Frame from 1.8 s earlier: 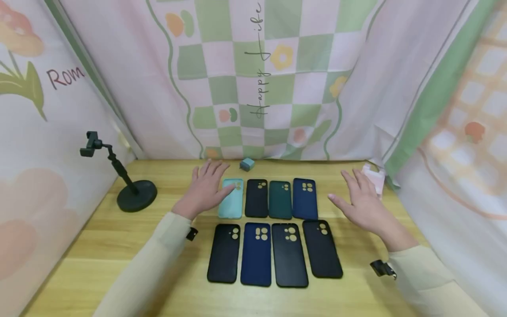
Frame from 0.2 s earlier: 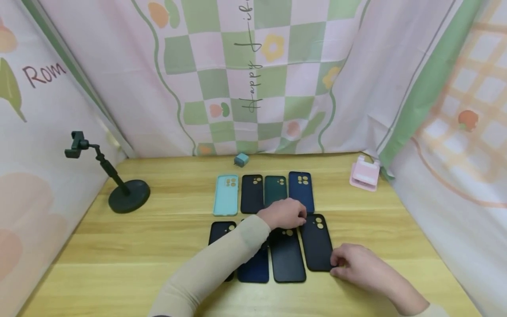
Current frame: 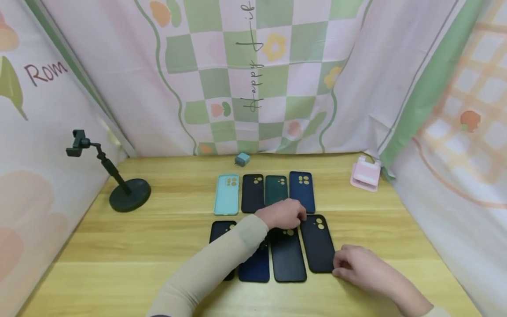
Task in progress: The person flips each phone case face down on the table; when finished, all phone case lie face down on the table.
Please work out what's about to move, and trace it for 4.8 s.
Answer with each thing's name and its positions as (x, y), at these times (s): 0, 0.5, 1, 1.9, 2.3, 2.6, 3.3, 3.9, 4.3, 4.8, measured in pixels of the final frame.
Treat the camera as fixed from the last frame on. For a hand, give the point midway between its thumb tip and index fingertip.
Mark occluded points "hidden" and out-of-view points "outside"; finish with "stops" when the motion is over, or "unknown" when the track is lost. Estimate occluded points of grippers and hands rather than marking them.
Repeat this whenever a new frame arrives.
charcoal phone case with large camera cutout: (288, 254) (288, 254) (288, 254) (288, 254) (288, 254) (288, 254) (288, 254) (284, 246) (284, 243) (284, 236)
left hand: (314, 221) (314, 216) (317, 212) (331, 213) (338, 220) (330, 217) (286, 216) (285, 219) (284, 215) (288, 212)
right hand: (344, 272) (350, 266) (343, 259) (339, 248) (344, 251) (345, 250) (297, 262) (290, 281) (286, 273) (288, 264)

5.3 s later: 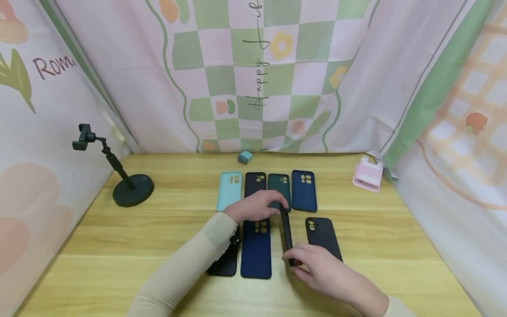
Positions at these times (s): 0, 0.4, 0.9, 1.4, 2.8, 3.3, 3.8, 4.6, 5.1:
charcoal phone case with large camera cutout: (287, 234) (287, 238) (289, 242) (290, 246) (286, 239) stops
navy blue phone case: (256, 247) (256, 247) (256, 247) (256, 247) (249, 242) (250, 240) (251, 237) (253, 242) (255, 245)
left hand: (295, 210) (298, 208) (305, 215) (306, 223) (264, 215) (264, 212) (260, 210) (272, 212) (277, 220)
right hand: (297, 265) (305, 266) (310, 271) (313, 277) (263, 278) (260, 274) (255, 264) (271, 268) (274, 272)

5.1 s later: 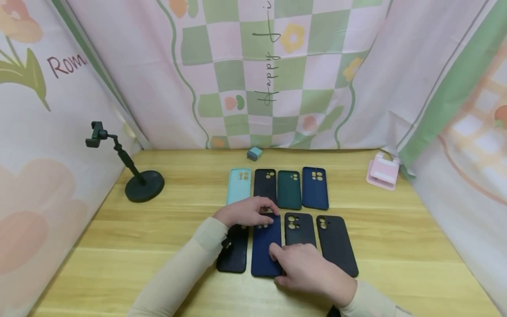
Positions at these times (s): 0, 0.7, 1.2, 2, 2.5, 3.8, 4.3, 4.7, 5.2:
navy blue phone case: (266, 244) (265, 244) (263, 234) stops
black phone case with two-lens cutout: (234, 247) (234, 247) (234, 247) (227, 239) (227, 234) (227, 237) (229, 241) (232, 243) (233, 245)
left hand: (287, 219) (284, 217) (253, 206) (242, 211) (238, 206) (241, 210) (249, 212) (255, 214) (255, 214)
right hand: (285, 271) (285, 272) (259, 271) (232, 269) (231, 257) (234, 263) (241, 264) (245, 264) (250, 267)

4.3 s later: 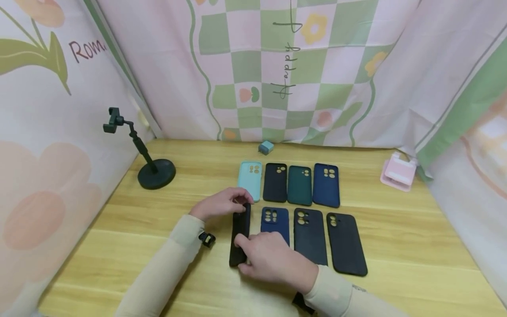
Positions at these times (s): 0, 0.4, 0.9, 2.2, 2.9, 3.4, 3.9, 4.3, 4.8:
left hand: (260, 206) (266, 208) (265, 209) (257, 163) (251, 158) (249, 161) (255, 162) (261, 166) (263, 166)
right hand: (250, 256) (255, 257) (259, 260) (255, 200) (253, 192) (250, 188) (250, 197) (258, 197) (272, 198)

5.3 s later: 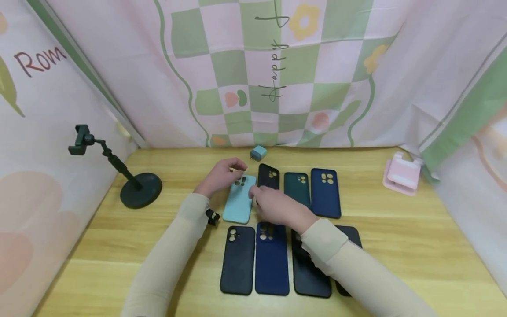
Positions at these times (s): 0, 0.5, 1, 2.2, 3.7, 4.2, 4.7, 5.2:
small black phone case: (269, 180) (262, 183) (263, 189) (270, 199) (274, 204) stops
left hand: (256, 170) (266, 165) (271, 163) (288, 174) (295, 171) (299, 168) (299, 166) (307, 172)
right hand: (264, 203) (268, 206) (271, 209) (294, 211) (292, 222) (297, 215) (310, 206) (319, 207)

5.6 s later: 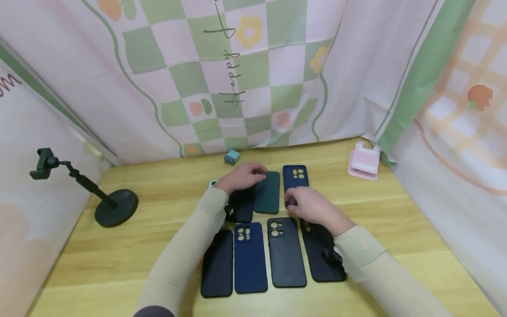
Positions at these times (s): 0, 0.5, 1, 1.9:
left hand: (277, 173) (283, 176) (287, 175) (291, 166)
right hand: (296, 205) (297, 207) (294, 206) (308, 200)

